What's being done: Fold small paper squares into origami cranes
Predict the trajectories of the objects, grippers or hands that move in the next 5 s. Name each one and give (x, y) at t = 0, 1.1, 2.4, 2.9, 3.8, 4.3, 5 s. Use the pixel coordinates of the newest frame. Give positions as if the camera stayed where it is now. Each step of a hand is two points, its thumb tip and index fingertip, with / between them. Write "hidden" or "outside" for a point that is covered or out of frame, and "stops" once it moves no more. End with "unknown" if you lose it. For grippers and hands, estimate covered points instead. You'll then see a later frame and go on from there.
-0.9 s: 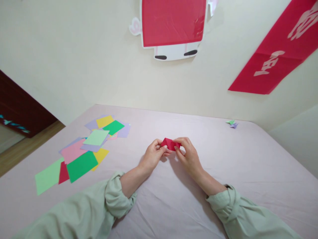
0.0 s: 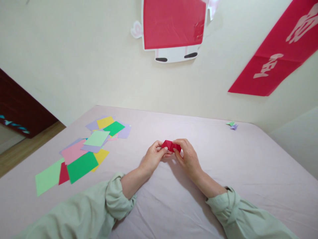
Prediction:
right hand: (176, 149)/(172, 145) (174, 149)/(170, 149) (174, 147)/(171, 153) (174, 150)/(170, 150) (176, 146)/(179, 149) (173, 149)/(172, 149) (173, 153)/(171, 151)

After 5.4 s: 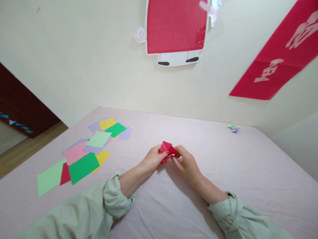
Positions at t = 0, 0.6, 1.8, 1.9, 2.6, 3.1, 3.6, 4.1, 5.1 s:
red origami paper: (168, 150) (175, 145) (173, 150) (173, 150) (172, 148) (171, 150) (171, 152) (171, 154) (171, 156)
left hand: (171, 152)/(171, 152) (165, 148)/(166, 143) (170, 153)/(171, 154) (171, 154)/(171, 154) (171, 155)/(171, 156) (169, 153)/(170, 155) (170, 153)/(172, 154) (170, 154)/(172, 155) (171, 154)/(173, 158)
right hand: (173, 157)/(171, 156) (177, 148)/(178, 150) (173, 152)/(174, 155) (173, 151)/(174, 154) (172, 152)/(174, 155) (172, 154)/(174, 157) (173, 154)/(173, 158) (173, 154)/(174, 160) (173, 154)/(175, 162)

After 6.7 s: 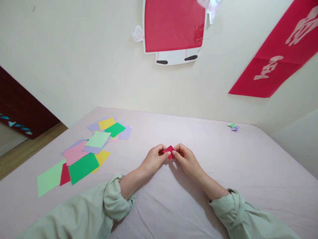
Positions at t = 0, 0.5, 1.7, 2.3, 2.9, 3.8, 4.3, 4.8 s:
left hand: (171, 153)/(169, 155) (171, 150)/(167, 155) (171, 148)/(167, 153) (171, 149)/(170, 157) (169, 147)/(165, 154) (169, 150)/(167, 153) stops
right hand: (172, 151)/(173, 155) (172, 150)/(173, 155) (173, 150)/(176, 155) (177, 146)/(178, 153) (175, 153)/(170, 150) (175, 151)/(173, 149) (176, 150)/(172, 149) (175, 150)/(174, 151)

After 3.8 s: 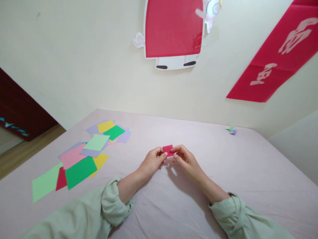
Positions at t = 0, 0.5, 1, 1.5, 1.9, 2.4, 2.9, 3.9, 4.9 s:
left hand: (169, 153)/(166, 156) (169, 153)/(166, 157) (170, 154)/(167, 158) (171, 158)/(168, 162) (172, 157)/(170, 162) (172, 158)/(168, 163) stops

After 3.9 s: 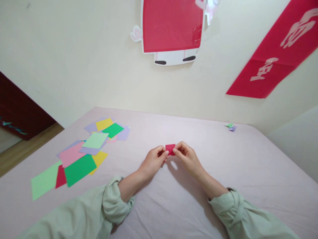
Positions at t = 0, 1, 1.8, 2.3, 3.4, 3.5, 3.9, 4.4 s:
left hand: (170, 152)/(167, 157) (171, 153)/(166, 158) (172, 152)/(168, 158) (172, 154)/(168, 158) (172, 154)/(170, 158) (173, 155)/(171, 159) (172, 154)/(170, 160) (165, 153)/(171, 151)

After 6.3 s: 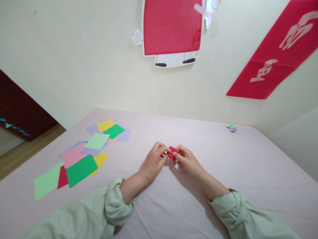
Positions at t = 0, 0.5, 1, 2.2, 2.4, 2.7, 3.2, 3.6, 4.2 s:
left hand: (167, 156)/(172, 156) (169, 153)/(170, 155) (167, 152)/(166, 154) (167, 150)/(166, 152) (167, 150)/(166, 152) (168, 150)/(166, 151) (172, 151)/(168, 155) stops
right hand: (172, 153)/(175, 155) (170, 154)/(173, 155) (169, 155)/(174, 159) (170, 155)/(172, 160) stops

